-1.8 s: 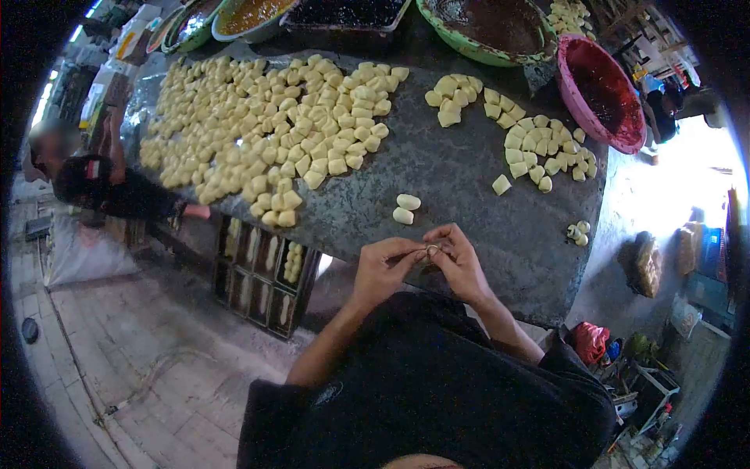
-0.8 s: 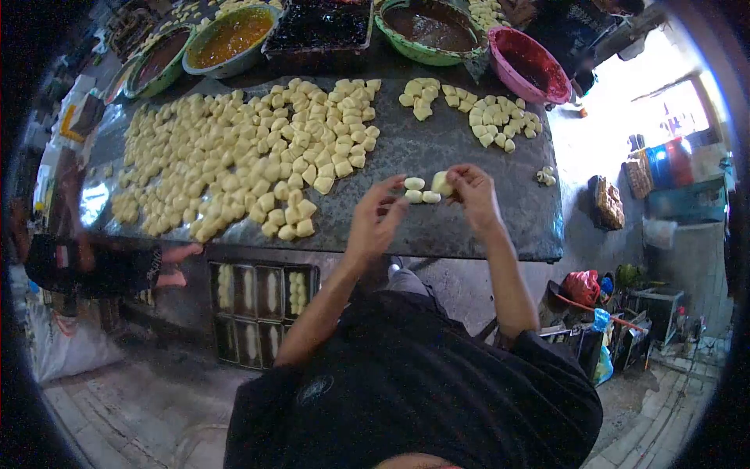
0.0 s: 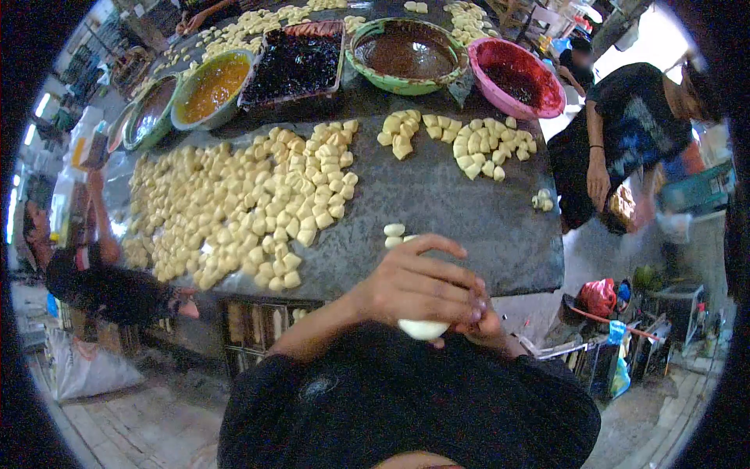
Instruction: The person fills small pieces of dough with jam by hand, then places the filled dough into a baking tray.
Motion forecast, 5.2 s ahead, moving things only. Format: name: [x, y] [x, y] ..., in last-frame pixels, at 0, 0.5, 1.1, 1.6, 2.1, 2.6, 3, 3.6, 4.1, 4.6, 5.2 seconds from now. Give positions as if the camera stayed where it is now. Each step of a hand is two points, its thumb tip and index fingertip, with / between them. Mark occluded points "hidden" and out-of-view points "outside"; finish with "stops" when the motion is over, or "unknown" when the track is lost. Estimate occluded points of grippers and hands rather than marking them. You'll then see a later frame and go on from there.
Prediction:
small dough piece: [422, 327] [411, 61] [395, 73] [343, 339] [352, 421] [352, 434] [340, 452] [376, 364] [416, 223] stops
small dough piece: [402, 150] [402, 150] [402, 150] [402, 150] [402, 150] [402, 150] [402, 150] [402, 150] [402, 150] [398, 143] [433, 166]
left hand: [450, 346]/[469, 316] [430, 197]/[397, 153] [380, 234]/[372, 214] [320, 341]/[329, 334] [344, 432]/[343, 427] [355, 454]/[350, 455] [334, 457]/[327, 452] [362, 374]/[359, 365] [395, 228]/[378, 205] [375, 197]/[377, 192] [392, 174]/[390, 176]
right hand: [459, 320]/[438, 286] [408, 63]/[409, 56] [404, 76]/[398, 79] [363, 354]/[347, 332] [342, 415]/[343, 416] [348, 436]/[354, 427] [336, 466]/[339, 461] [371, 376]/[371, 367] [422, 229]/[418, 220] [401, 147]/[405, 143] [445, 162]/[440, 160]

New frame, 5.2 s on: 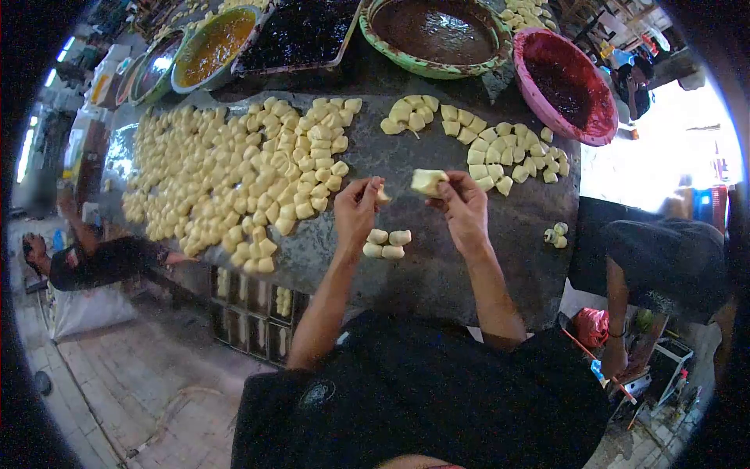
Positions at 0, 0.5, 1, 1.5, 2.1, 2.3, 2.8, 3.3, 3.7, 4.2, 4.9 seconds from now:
small dough piece: [429, 182] [433, 115] [434, 48] [425, 48] [390, 48] [302, 235] [264, 379] [259, 419] [279, 419] [277, 406] [401, 304]
small dough piece: [382, 195] [369, 171] stops
left hand: [377, 182]/[379, 179] [470, 241]/[466, 199] [395, 214]/[361, 119] [335, 213]/[343, 193] [270, 268]/[275, 254] [269, 287]/[272, 270] [243, 410]/[240, 396] [251, 444]/[242, 436] [265, 453]/[257, 452] [257, 429]/[257, 425] [378, 330]/[382, 312]
right hand: [442, 182]/[439, 176] [429, 227]/[424, 208] [433, 57]/[435, 46] [430, 51]/[415, 50] [393, 52]/[380, 52] [295, 263]/[284, 245] [264, 403]/[254, 395] [244, 456]/[247, 447] [258, 438]/[264, 434] [260, 442]/[261, 438] [393, 319]/[392, 312]

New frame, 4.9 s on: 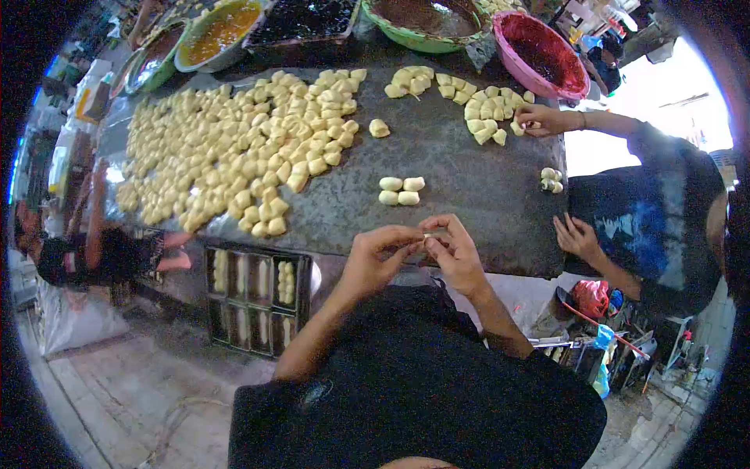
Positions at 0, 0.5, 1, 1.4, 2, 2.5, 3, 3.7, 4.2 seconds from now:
small dough piece: [427, 239] [434, 189] stops
small dough piece: [379, 128] [379, 128] [411, 127] [458, 128] [408, 28] [384, 109] [309, 269] [299, 382] [327, 357]
small dough piece: [395, 90] [395, 90] [395, 90] [395, 90] [377, 86] [334, 176] [290, 297] [265, 396] hidden
left hand: [415, 252]/[417, 233] [374, 153]/[371, 144] [434, 121]/[428, 109] [487, 131]/[480, 88] [364, 76]/[368, 77] [361, 116]/[367, 109] [267, 278]/[284, 277] [277, 409]/[273, 404] [316, 397]/[303, 393]
right hand: [428, 238]/[426, 232] [416, 143]/[416, 137] [406, 139]/[402, 137] [523, 133]/[480, 112] [421, 30]/[408, 31] [398, 100]/[380, 93] [331, 301]/[301, 285] [282, 429]/[290, 424] [305, 383]/[312, 378]

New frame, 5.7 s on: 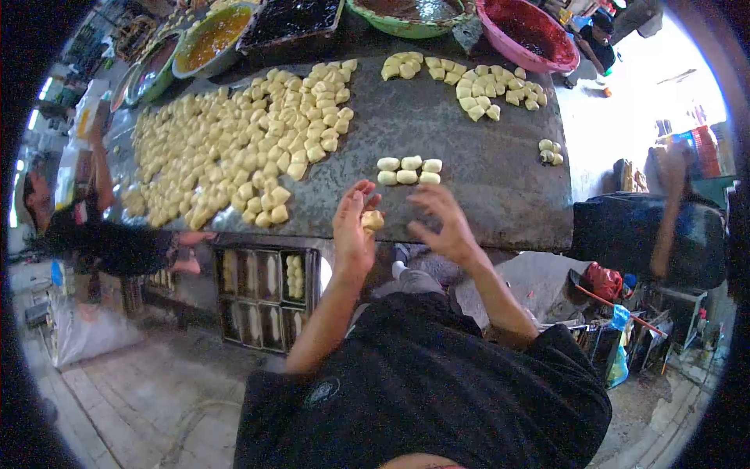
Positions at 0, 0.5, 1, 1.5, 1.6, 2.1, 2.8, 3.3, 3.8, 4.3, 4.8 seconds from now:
small dough piece: [371, 220] [383, 265] [429, 254] [420, 9] [407, 10] [388, 7] [311, 283] [303, 357] [340, 319] [386, 261] [455, 171]
small dough piece: [408, 70] [408, 70] [408, 70] [408, 69] [409, 64] [337, 72] [291, 320] [282, 371] [312, 327] [343, 283] [368, 254]
left hand: [357, 193]/[364, 182] [304, 276]/[327, 226] [470, 263]/[478, 220] [405, 70]/[405, 59] [406, 64]/[405, 56] [332, 71]/[342, 65] [305, 318]/[295, 293] [290, 373]/[281, 365] [334, 353]/[326, 351] [363, 266]/[358, 259] [420, 170]/[418, 153]
right hand: [416, 226]/[413, 204] [381, 277]/[382, 265] [500, 248]/[459, 240] [423, 4]/[419, 0] [411, 9]/[408, 7] [392, 6]/[383, 7] [317, 308]/[301, 293] [297, 401]/[303, 386] [323, 310]/[328, 306] [374, 275]/[373, 261] [462, 177]/[458, 163]

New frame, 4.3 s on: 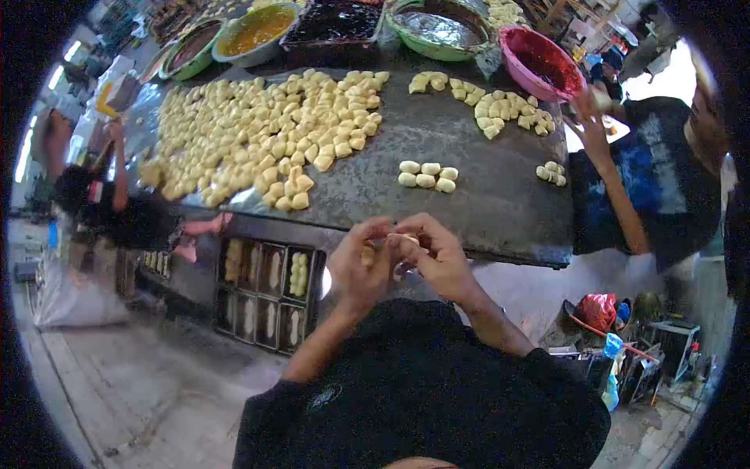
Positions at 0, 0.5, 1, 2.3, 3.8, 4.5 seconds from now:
small dough piece: [409, 240] [469, 181] stops
small dough piece: [368, 254] [394, 232] [415, 213] [432, 40] [346, 311] [366, 299]
left hand: [393, 236]/[389, 228] [442, 168]/[441, 155] [424, 213]/[415, 173] [410, 122]/[410, 118] [316, 353]/[306, 342] [343, 323]/[335, 310]
right hand: [401, 246]/[400, 235] [476, 185]/[473, 172] [418, 219]/[420, 203] [436, 36]/[429, 37] [318, 357]/[327, 334] [349, 339]/[352, 328]

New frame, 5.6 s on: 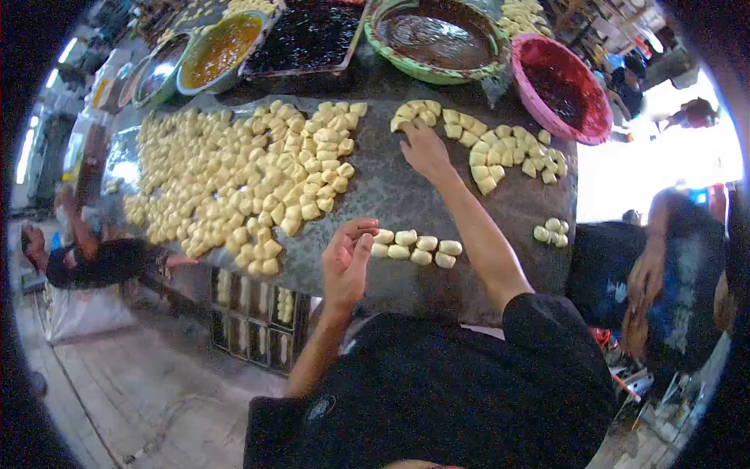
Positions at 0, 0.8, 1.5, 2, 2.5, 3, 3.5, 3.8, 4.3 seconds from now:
small dough piece: [400, 122] [419, 187] [440, 195] [421, 55] [326, 248] [282, 417] [268, 456] [292, 446] [376, 370]
left hand: [368, 236]/[371, 222] [382, 179]/[392, 167] [444, 280]/[409, 129] [368, 226]/[371, 196] [307, 265]/[312, 247] [279, 428]/[265, 423] [264, 460]/[256, 454] [292, 461]/[287, 465] [355, 369]/[354, 360]
right hand: [406, 138]/[404, 130] [421, 193]/[424, 174] [476, 207]/[451, 172] [423, 56]/[413, 55] [333, 260]/[317, 247] [282, 425]/[276, 412] outside/[258, 465] [279, 440]/[283, 435] [366, 379]/[365, 371]

